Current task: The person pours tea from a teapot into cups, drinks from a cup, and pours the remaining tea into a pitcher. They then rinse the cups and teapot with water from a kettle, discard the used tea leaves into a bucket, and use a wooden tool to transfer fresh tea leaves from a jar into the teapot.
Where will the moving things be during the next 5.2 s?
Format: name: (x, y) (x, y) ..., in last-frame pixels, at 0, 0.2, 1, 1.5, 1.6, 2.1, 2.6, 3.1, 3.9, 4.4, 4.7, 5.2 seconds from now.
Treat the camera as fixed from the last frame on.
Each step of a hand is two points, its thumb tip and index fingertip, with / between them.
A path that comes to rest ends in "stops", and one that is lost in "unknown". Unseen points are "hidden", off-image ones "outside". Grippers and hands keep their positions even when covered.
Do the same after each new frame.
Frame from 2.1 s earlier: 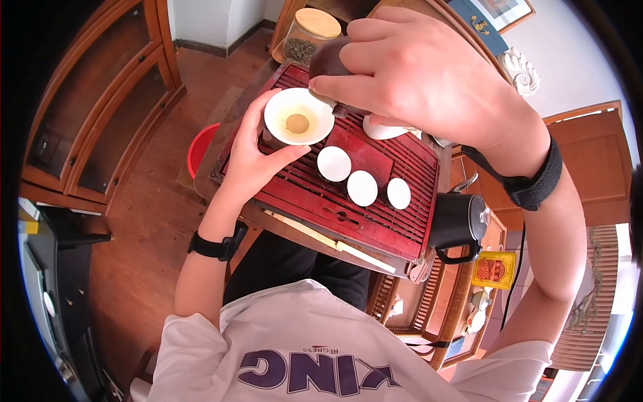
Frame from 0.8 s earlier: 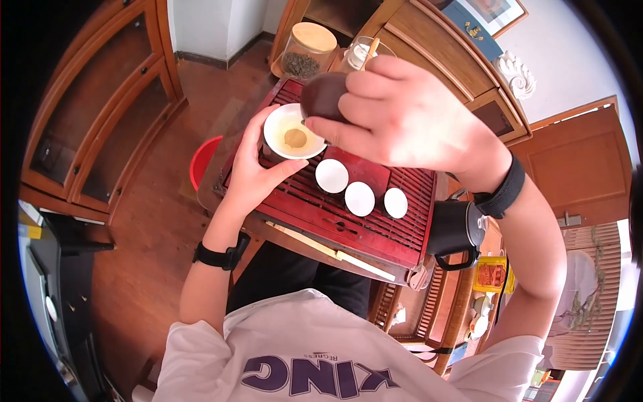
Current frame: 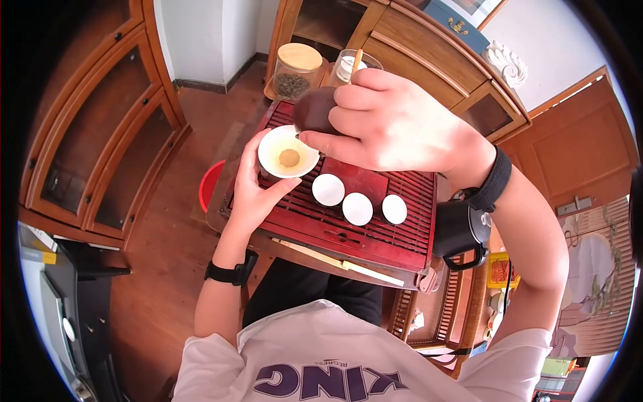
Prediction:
brown clay teapot: (316, 111) (318, 107) (328, 116) (383, 140) (409, 162) (441, 211) (424, 194) stops
brown clay teapot lid: hidden hidden hidden (381, 131) (415, 149) (449, 205) (432, 190) stops
left hand: (299, 178)/(269, 129) (299, 178)/(269, 128) (297, 178)/(268, 128) (296, 179)/(268, 130) (296, 179)/(266, 131) (302, 182)/(255, 124) (295, 166)/(270, 113) (294, 164)/(271, 114) (293, 167)/(290, 124) (291, 173)/(290, 130) (296, 162)/(280, 119) (293, 164)/(283, 120)
right hand: (346, 140)/(326, 129) (352, 136)/(310, 126) (353, 148)/(323, 137) (379, 159)/(397, 109) (418, 167)/(427, 135) (447, 217)/(458, 222) (421, 210)/(433, 212) (419, 245)/(444, 230) (414, 242)/(438, 229) stops

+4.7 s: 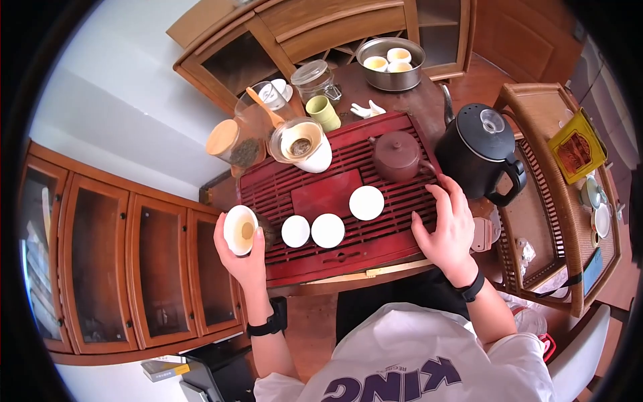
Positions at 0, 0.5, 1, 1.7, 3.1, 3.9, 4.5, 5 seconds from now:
glass pitcher with white strainer: (243, 230) (244, 230) (243, 230) (242, 229) (243, 228) (237, 217) (258, 207) (255, 211)
left hand: (259, 230)/(223, 214) (260, 230)/(225, 214) (261, 231)/(218, 212) (264, 232)/(227, 214) (265, 229)/(225, 213) (262, 226)/(218, 195) (286, 227)/(245, 176) (275, 231)/(244, 184)
right hand: (418, 215)/(430, 187) (419, 214)/(430, 188) (420, 215)/(429, 188) (388, 239)/(389, 212) (366, 221)/(357, 172) (400, 233)/(406, 204) (400, 232)/(401, 206) (402, 232)/(402, 207)

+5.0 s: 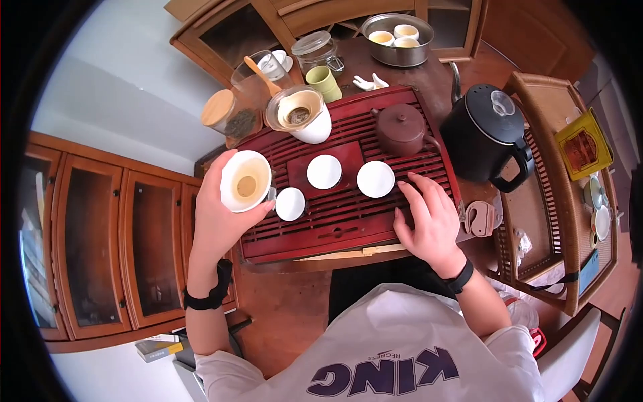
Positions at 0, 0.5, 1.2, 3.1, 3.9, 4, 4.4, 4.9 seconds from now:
glass pitcher with white strainer: (247, 182) (268, 166) (286, 161) (259, 203) (274, 200) (276, 199) (277, 197) (310, 173)
left hand: (268, 203)/(237, 153) (287, 194)/(262, 134) (299, 189)/(282, 125) (269, 230)/(254, 172) (280, 229)/(272, 166) (279, 228)/(273, 166) (278, 223)/(274, 164) (313, 204)/(312, 134)

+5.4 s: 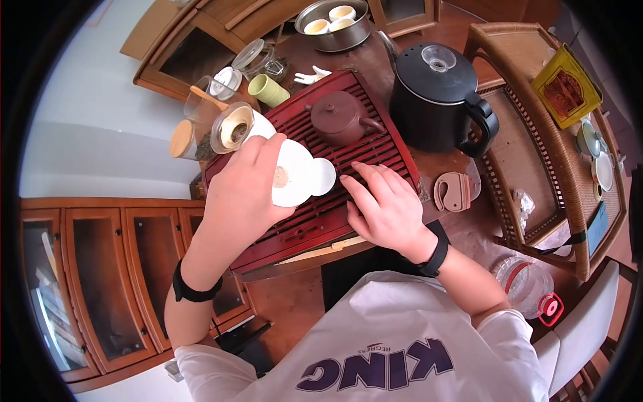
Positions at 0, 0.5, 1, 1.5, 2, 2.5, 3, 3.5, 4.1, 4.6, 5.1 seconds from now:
glass pitcher with white strainer: (289, 174) (296, 174) (304, 171) (303, 170) (298, 168) (188, 184) (204, 185) (206, 187) (208, 191) (204, 195) (204, 195)
left hand: (286, 203)/(282, 139) (285, 200)/(288, 137) (283, 170)/(291, 135) (276, 168)/(287, 134) (271, 177)/(281, 131) (202, 192)/(181, 162) (216, 187)/(196, 170) (210, 187)/(199, 171) (227, 203)/(193, 179) (213, 235)/(173, 221) (276, 218)/(214, 212)
right hand: (356, 203)/(347, 176) (338, 224)/(320, 190) (329, 229)/(311, 191) (329, 229)/(310, 193) (330, 231)/(310, 192) (351, 204)/(348, 162) (354, 206)/(341, 178) (355, 206)/(341, 180) (354, 206)/(340, 181) (349, 208)/(342, 171) (323, 204)/(323, 149)

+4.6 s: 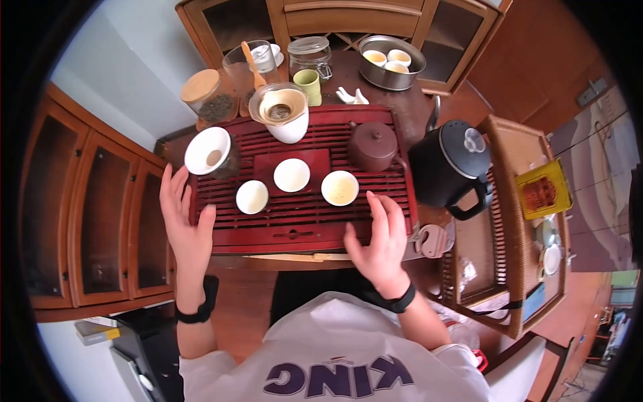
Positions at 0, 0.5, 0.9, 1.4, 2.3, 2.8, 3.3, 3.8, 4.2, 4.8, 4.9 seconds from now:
small teacup with white interior: (252, 197) (252, 197) (254, 198) (256, 198) (252, 196) (268, 167) (273, 160) (247, 190) stops
small teacup with white interior: (340, 188) (340, 188) (346, 187) (320, 168) (351, 196) (346, 201) (344, 202) (342, 200) (341, 196) (336, 188) (336, 188)
left hand: (211, 201)/(169, 165) (276, 210)/(217, 176) (270, 208)/(229, 176) (272, 206)/(239, 187) (272, 204)/(239, 187) (273, 186)/(258, 149) (264, 183)/(283, 152) (260, 200)/(232, 179) stops
right hand: (353, 226)/(370, 192) (330, 214)/(359, 167) (328, 200)/(348, 173) (311, 185)/(321, 147) (333, 210)/(360, 179) (332, 213)/(357, 175) (333, 214)/(353, 176) (328, 214)/(355, 173) (327, 211)/(354, 168) (368, 195)/(382, 164) (383, 165)/(389, 135)

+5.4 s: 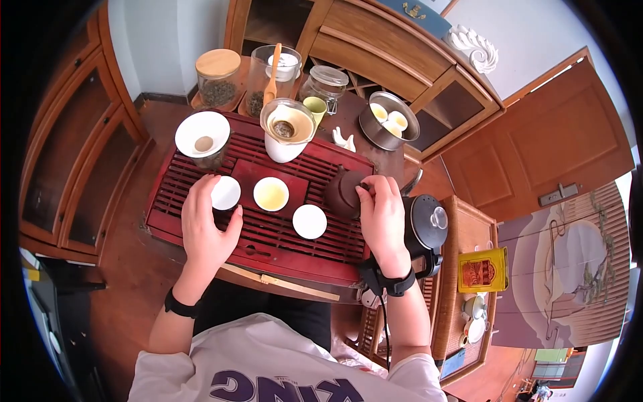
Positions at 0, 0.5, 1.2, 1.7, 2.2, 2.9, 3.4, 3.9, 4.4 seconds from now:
brown clay teapot lid: (354, 187) (386, 200) (358, 186) stops
right hand: (359, 191)/(365, 185) (394, 200)/(393, 198) (365, 188)/(372, 181) (363, 190)/(368, 183) (361, 190)/(366, 182) (361, 190)/(364, 181) (361, 189)/(364, 182) (360, 190)/(363, 183) (343, 204)/(360, 172)

